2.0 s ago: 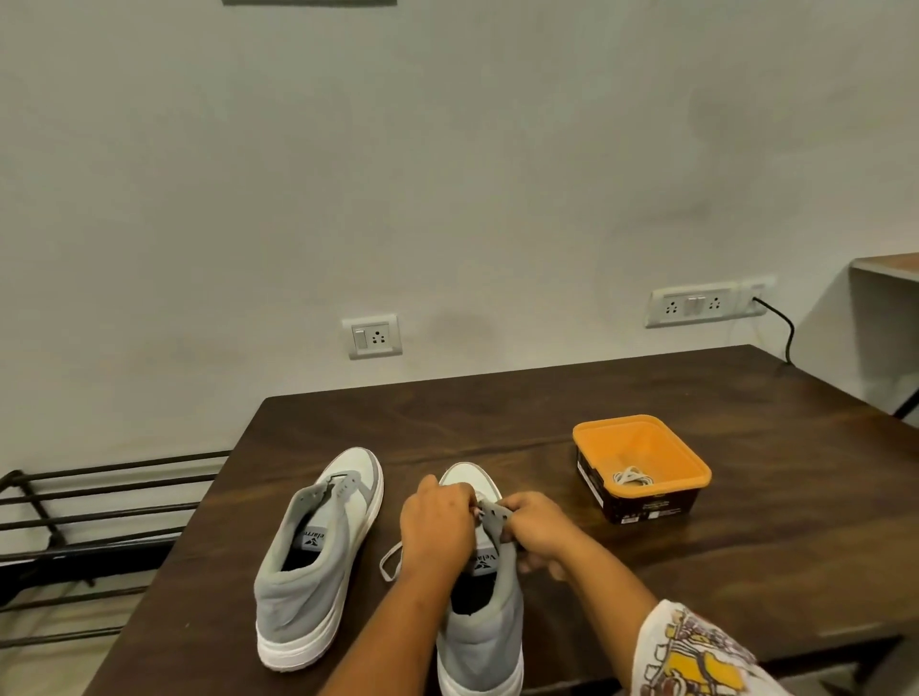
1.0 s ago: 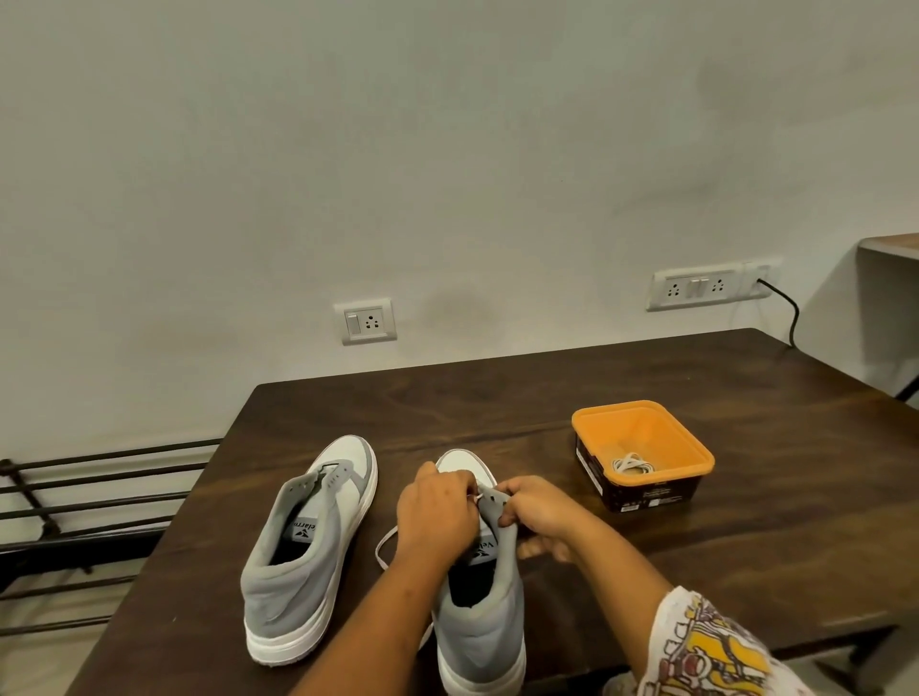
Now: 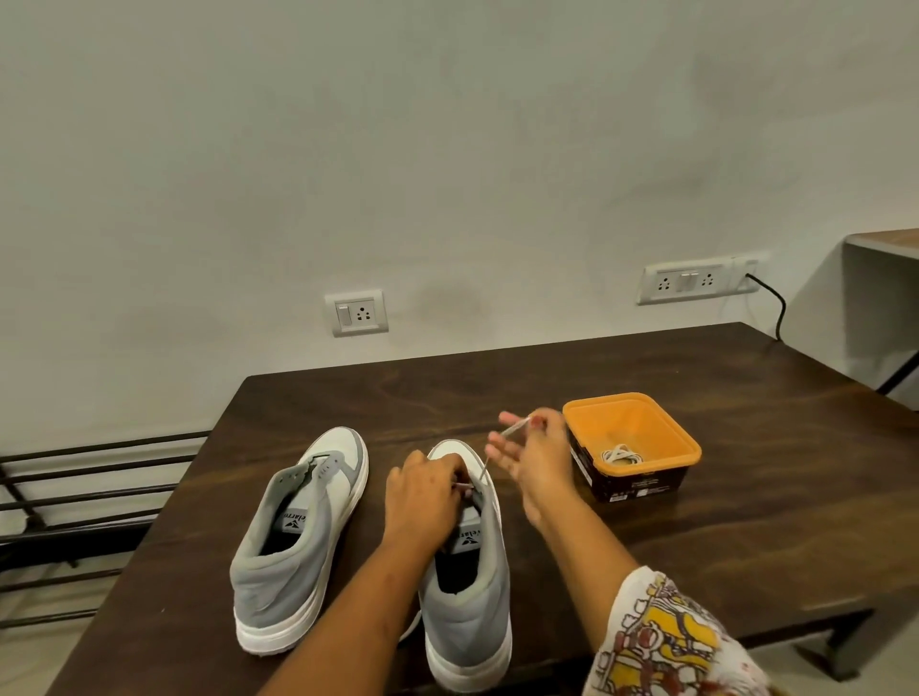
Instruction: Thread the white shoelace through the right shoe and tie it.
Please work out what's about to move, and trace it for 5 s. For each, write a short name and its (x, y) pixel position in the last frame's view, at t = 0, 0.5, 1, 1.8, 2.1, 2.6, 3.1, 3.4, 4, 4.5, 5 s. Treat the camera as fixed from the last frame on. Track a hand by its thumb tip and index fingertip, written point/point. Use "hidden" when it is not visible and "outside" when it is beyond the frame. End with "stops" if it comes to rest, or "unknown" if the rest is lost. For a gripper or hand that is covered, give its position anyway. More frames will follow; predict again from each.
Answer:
grey and white sneaker: (467, 565) (463, 565) (463, 567) (449, 566) stops
white shoelace: (484, 471) (466, 483) (493, 476) (480, 496) (457, 484) (440, 482) (427, 480) (428, 483) (423, 485) (403, 493) (408, 482)
left hand: (457, 471)/(464, 462) (448, 483)/(423, 444) (445, 482)/(439, 475) (459, 504)/(455, 516) (458, 500)/(464, 511) (413, 498)/(423, 498) (416, 495)/(425, 496) (416, 493)/(425, 496) (414, 490)/(421, 492) (329, 436)/(347, 432) (317, 402)/(318, 435)
right hand: (533, 419)/(520, 412) (488, 484)/(486, 497) (587, 384)/(570, 381) (496, 445)/(488, 431) (463, 479)/(458, 476) (445, 479)/(437, 481) (436, 478)/(432, 465) (441, 486)/(433, 472) (437, 482)/(422, 476) (434, 485)/(423, 480) (429, 486)/(426, 483)

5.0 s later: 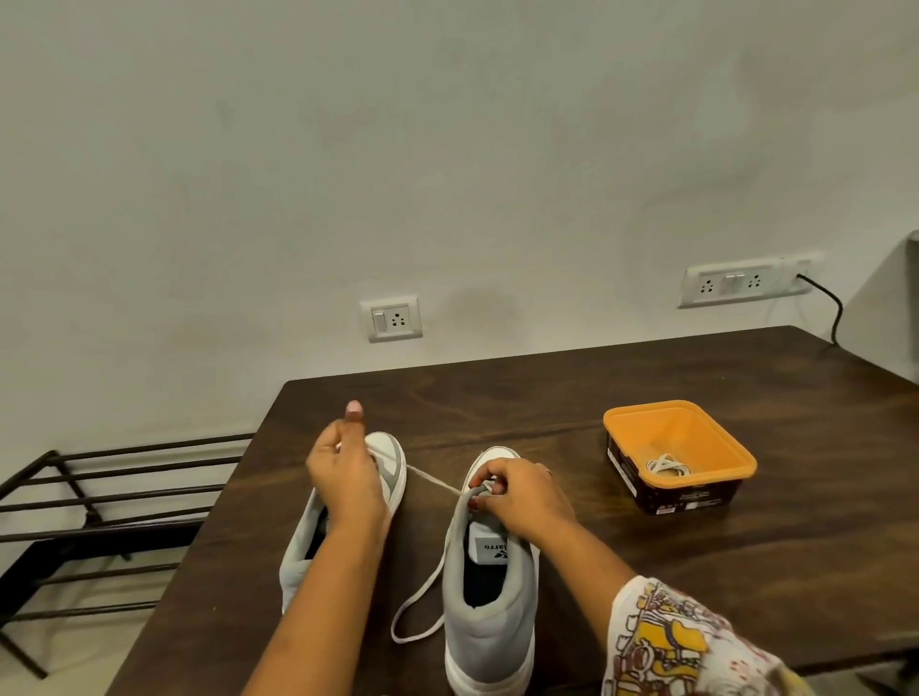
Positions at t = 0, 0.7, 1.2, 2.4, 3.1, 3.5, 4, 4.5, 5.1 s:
white shoelace: (452, 489) (470, 503) (466, 501) (458, 483) (503, 493) (499, 500) (502, 501) (503, 496) (511, 502)
left hand: (362, 408)/(364, 441) (426, 545)/(457, 505) (436, 480)/(447, 494) (440, 446)/(434, 415) (497, 496)/(522, 476) (482, 480)/(491, 478) (491, 488)/(499, 486) stops
right hand: (470, 494)/(467, 490) (486, 527)/(489, 493) (496, 532)/(488, 493) (456, 491)/(464, 506) (520, 496)/(498, 499) (485, 524)/(500, 506) (526, 528)/(510, 518) (522, 527)/(510, 518) (525, 499)/(516, 505)

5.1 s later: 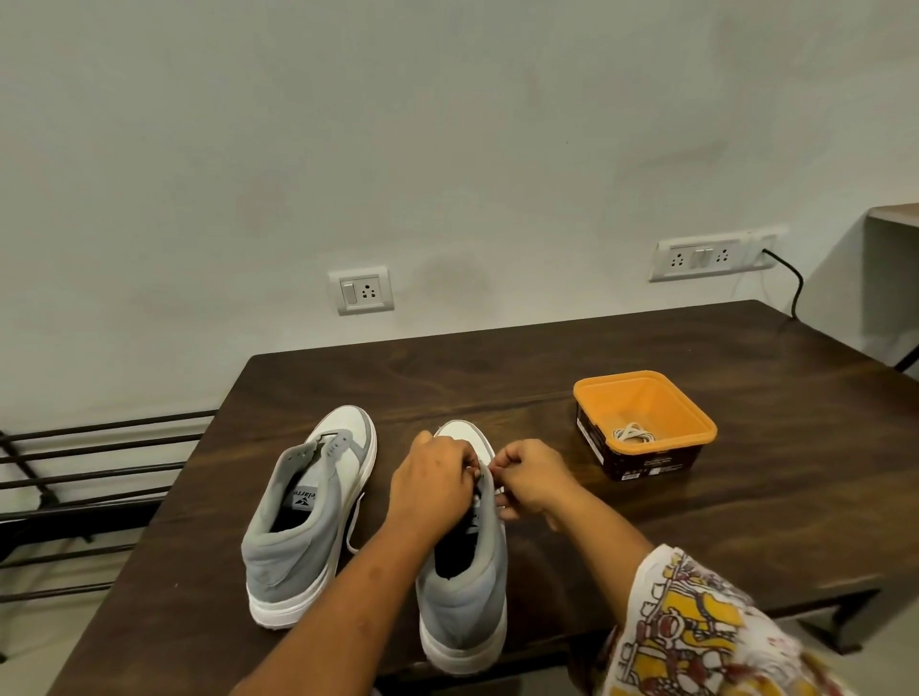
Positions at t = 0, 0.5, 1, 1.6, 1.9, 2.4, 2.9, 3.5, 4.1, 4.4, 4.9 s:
white shoelace: (481, 471) (497, 469) (460, 477) (460, 477) (454, 469) (458, 467) (455, 467) (470, 471) (474, 473) (459, 462) (446, 463)
left hand: (468, 455)/(475, 454) (455, 468)/(452, 435) (440, 524)/(430, 490) (439, 512)/(433, 481) (432, 475)/(438, 467) (427, 477)/(441, 480) (392, 463)/(414, 466) (440, 458)/(441, 458) (438, 474)/(445, 459) (420, 470)/(425, 466) (423, 480)/(438, 481)
right hand: (495, 467)/(486, 474) (640, 376)/(631, 365) (479, 517)/(473, 466) (486, 507)/(485, 477) (469, 483)/(465, 467) (502, 484)/(480, 481) (521, 470)/(488, 469) (583, 482)/(585, 489) (552, 452)/(540, 427) (498, 457)/(483, 451) (447, 466)/(436, 464)

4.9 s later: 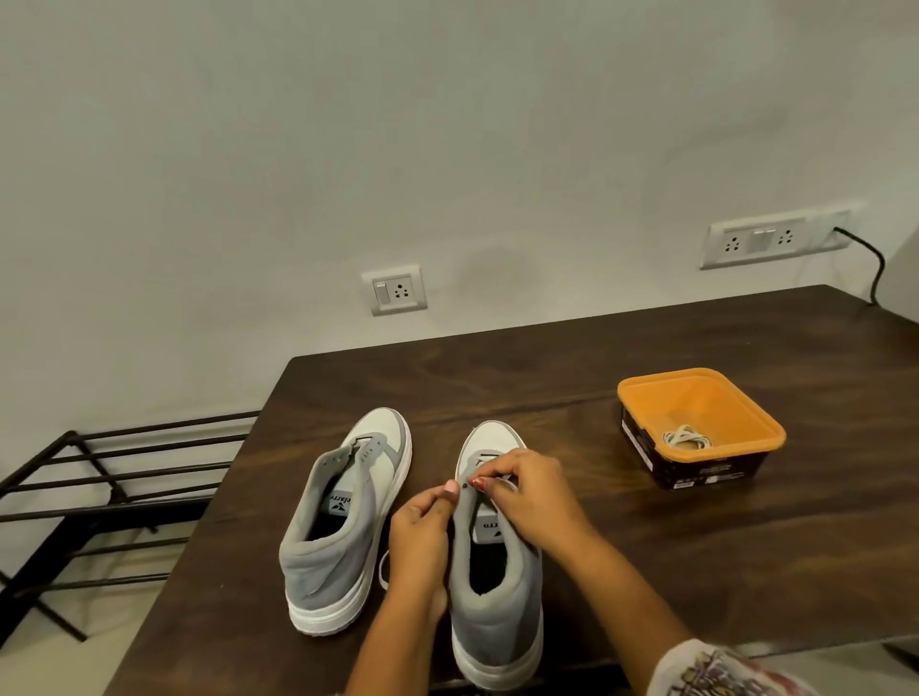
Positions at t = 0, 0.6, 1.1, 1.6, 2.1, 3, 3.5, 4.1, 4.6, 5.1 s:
grey and white sneaker: (495, 555) (498, 558) (502, 560) (495, 555) (507, 566) (472, 557) (472, 557) (472, 557) (484, 556) (487, 556)
white shoelace: (481, 471) (485, 475) (476, 481) (455, 496) (472, 496) (403, 478) (416, 465) (479, 469) (488, 470) (495, 471)
left hand: (457, 488)/(473, 490) (461, 501)/(479, 493) (467, 491)/(476, 493) (301, 467)/(312, 459) (452, 532)/(457, 518) (400, 420)/(396, 396) (394, 433)/(360, 407) (460, 464)/(484, 456) (477, 469)/(474, 449) (483, 463)/(483, 447)
right hand: (482, 474)/(470, 472) (483, 482)/(475, 466) (470, 500)/(463, 480) (484, 518)/(491, 459) (490, 524)/(503, 466) (396, 491)/(392, 502) (432, 474)/(427, 494) (485, 463)/(484, 471) (497, 490)/(496, 496) (497, 503)/(497, 490)

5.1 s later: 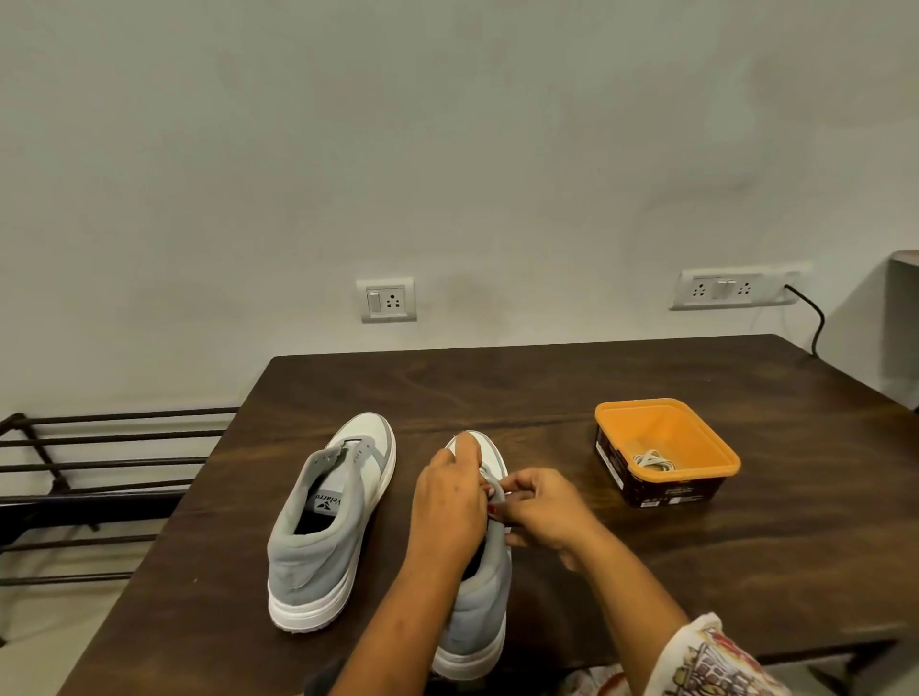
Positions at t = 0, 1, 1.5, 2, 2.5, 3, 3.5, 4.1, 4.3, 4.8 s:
grey and white sneaker: (475, 557) (474, 556) (472, 554) (469, 551) (482, 543) (483, 541) (492, 544) stops
white shoelace: (485, 478) (487, 477) (492, 479) (470, 481) (484, 473) (488, 467) (482, 454) (467, 449) (459, 444) (468, 457)
left hand: (474, 470)/(475, 455) (476, 471)/(478, 442) (461, 475)/(451, 447) (469, 496)/(451, 480) (475, 485)/(463, 482) (474, 456)/(486, 456) (489, 461)/(501, 447) (455, 414)/(470, 429) (441, 410)/(459, 427) (458, 410)/(479, 435)
right hand: (485, 508)/(484, 497) (505, 483)/(492, 486) (622, 439)/(625, 422) (499, 483)/(490, 491) (536, 456)/(526, 464) (517, 455)/(515, 458) (500, 437)/(480, 428) (463, 479)/(468, 479) (474, 449)/(465, 465) (475, 465)/(487, 418)

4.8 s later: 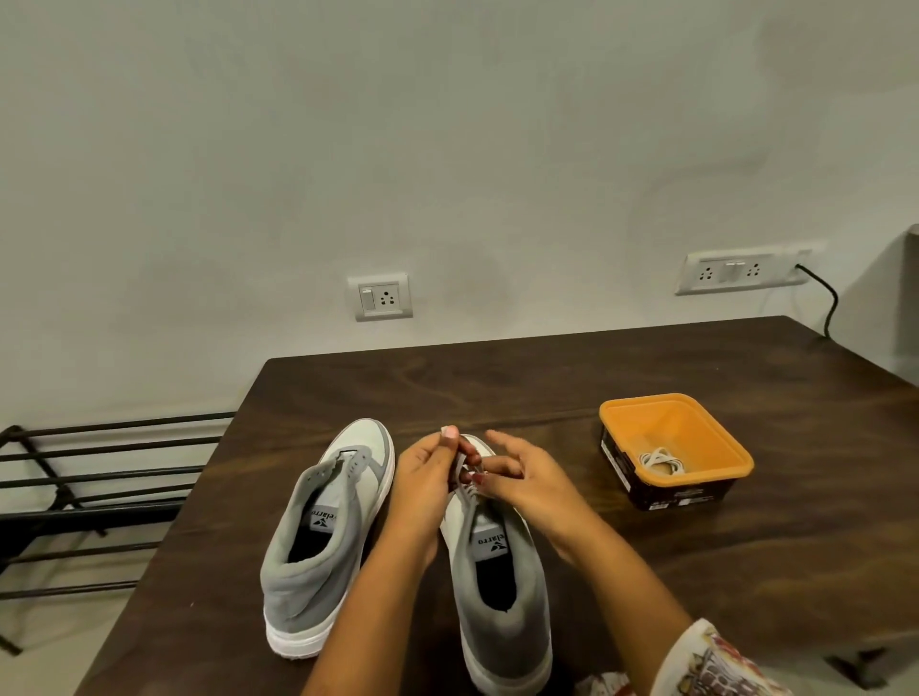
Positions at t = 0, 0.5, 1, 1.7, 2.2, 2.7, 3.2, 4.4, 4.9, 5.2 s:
white shoelace: (467, 474) (474, 477) (485, 484) (486, 490) (484, 493) (484, 492) (488, 486) (483, 479) stops
left hand: (454, 425)/(477, 452) (447, 425)/(478, 441) (410, 455)/(432, 471) (463, 498)/(479, 492) (438, 479)/(454, 483) (434, 478)/(443, 482) (461, 447)/(485, 453) (481, 473)/(481, 475) stops
right hand: (474, 482)/(486, 428) (472, 495)/(460, 443) (576, 461)/(563, 456) (503, 492)/(498, 498) (532, 484)/(518, 495) (542, 486)/(530, 498) (506, 447)/(490, 459) (491, 483)/(477, 468) (490, 478)/(478, 488) (485, 484)/(483, 485)

